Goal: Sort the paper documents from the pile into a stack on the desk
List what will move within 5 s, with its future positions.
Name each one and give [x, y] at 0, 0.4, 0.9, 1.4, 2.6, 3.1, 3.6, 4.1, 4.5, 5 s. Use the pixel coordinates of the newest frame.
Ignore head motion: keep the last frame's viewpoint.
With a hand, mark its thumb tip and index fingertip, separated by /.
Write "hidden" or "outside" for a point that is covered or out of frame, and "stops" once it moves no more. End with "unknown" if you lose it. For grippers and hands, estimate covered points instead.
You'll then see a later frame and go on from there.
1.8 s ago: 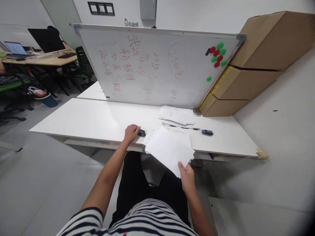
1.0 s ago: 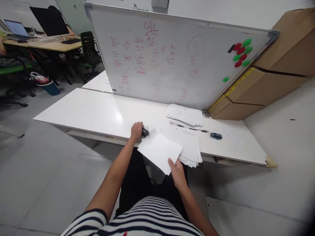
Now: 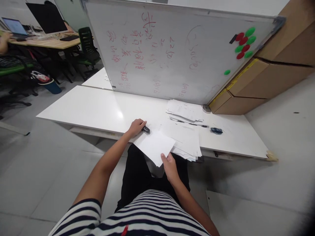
black stapler: [144, 128] [144, 129] [144, 128] [145, 122] stops
set of white paper sheets: [155, 146] [156, 148] [155, 147] [160, 146] [174, 144] [179, 139] stops
left hand: [146, 122]/[144, 128] [155, 120]/[152, 118] [144, 113]/[148, 113] [145, 116]/[142, 122] [142, 115]/[140, 120] stops
right hand: [162, 154]/[161, 150] [160, 155]/[157, 156] [158, 156]/[153, 158] [165, 156]/[163, 159] [188, 153]/[187, 148] [192, 149]/[192, 144] [188, 150]/[193, 143] [178, 151]/[179, 146] [179, 149]/[179, 148] [187, 118]/[184, 112]

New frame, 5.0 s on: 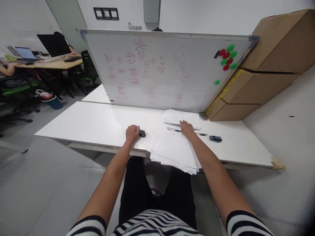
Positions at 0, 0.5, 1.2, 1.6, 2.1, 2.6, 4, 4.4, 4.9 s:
set of white paper sheets: [181, 118] [181, 117] [181, 118] [180, 118] [175, 116] [180, 156] [187, 153] [193, 155] [176, 156]
left hand: [138, 126]/[137, 131] [138, 126]/[137, 131] [137, 126]/[137, 131] [137, 126]/[137, 130] [138, 126]/[137, 130] [149, 137]/[151, 139] [174, 143]/[172, 139] [171, 148]/[168, 140] [166, 152]/[163, 145]
right hand: [183, 126]/[180, 121] [185, 126]/[183, 125] [181, 127]/[182, 126] [182, 124]/[183, 125] [184, 123]/[184, 125] [187, 159]/[184, 162] [187, 154]/[187, 148] [189, 163]/[191, 153] [178, 165]/[175, 159]

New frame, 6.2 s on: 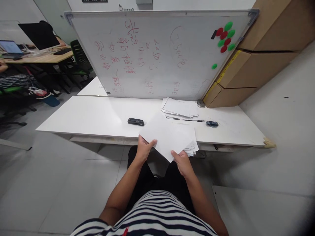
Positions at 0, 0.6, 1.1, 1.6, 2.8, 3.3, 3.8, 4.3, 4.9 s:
set of white paper sheets: [166, 135] [156, 134] [152, 135] [150, 136] [159, 136] [177, 137] [176, 130] [172, 135] [172, 135]
left hand: [156, 140]/[146, 129] [136, 116]/[137, 121] [133, 115]/[134, 122] [134, 117]/[135, 123] [138, 120]/[138, 121] [134, 119]/[137, 123] stops
right hand: [172, 150]/[170, 147] [167, 142]/[165, 138] [160, 144]/[159, 138] [158, 144]/[157, 140] [169, 144]/[168, 140] [188, 148]/[186, 147] [190, 137]/[189, 134] [187, 137]/[193, 130] [172, 130]/[174, 127]

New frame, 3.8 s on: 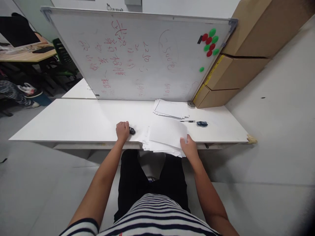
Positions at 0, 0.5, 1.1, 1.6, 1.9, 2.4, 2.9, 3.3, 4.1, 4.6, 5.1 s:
white paper sheets with small print: [171, 109] [171, 109] [171, 109] [171, 109] [169, 108] [169, 108] [170, 107] [170, 108] [170, 108] [174, 109] [168, 149]
left hand: [127, 122]/[129, 126] [127, 123]/[129, 126] [127, 123]/[129, 127] [127, 123]/[129, 127] [127, 123]/[129, 127] [127, 123]/[129, 127] [127, 123]/[128, 128] [126, 123]/[128, 127] [126, 123]/[129, 127] [126, 122]/[128, 126] [151, 137]/[154, 138]
right hand: [182, 138]/[181, 136] [179, 139]/[185, 131] [165, 132]/[167, 129] [171, 116]/[170, 115] [173, 116]/[171, 116] [172, 115]/[172, 116] [170, 114]/[171, 113] [170, 115]/[172, 116] [173, 115]/[172, 116] [180, 123]/[179, 123] [177, 146]/[172, 146]

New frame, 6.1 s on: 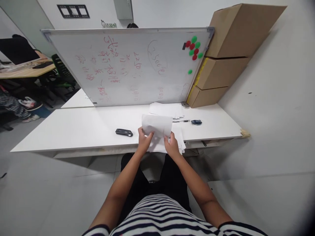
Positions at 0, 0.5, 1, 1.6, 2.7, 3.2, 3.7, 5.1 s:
white paper sheets with small print: [157, 127] [157, 132] [165, 146] [141, 152] [132, 151] [133, 153] [148, 147] [162, 138]
left hand: [153, 133]/[146, 129] [150, 137]/[150, 132] [133, 132]/[131, 129] [119, 128]/[124, 134] [128, 126]/[128, 127] [131, 127]/[129, 124] unknown
right hand: [165, 137]/[167, 131] [171, 143]/[182, 134] [173, 152]/[174, 151] [153, 153]/[151, 152] [142, 158]/[142, 155] [140, 159]/[140, 160] [163, 150]/[161, 146] [172, 140]/[176, 133]

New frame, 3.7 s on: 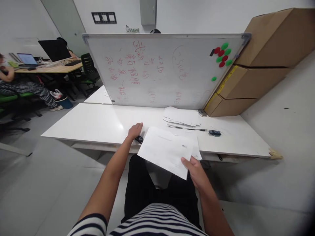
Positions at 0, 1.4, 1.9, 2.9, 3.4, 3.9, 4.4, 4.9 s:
white paper sheets with small print: [166, 151] [178, 144] stops
right hand: [181, 157]/[177, 152] [188, 147]/[193, 140] [175, 141]/[180, 134] [175, 144]/[180, 136] [176, 143]/[179, 136] [176, 140]/[179, 133] unknown

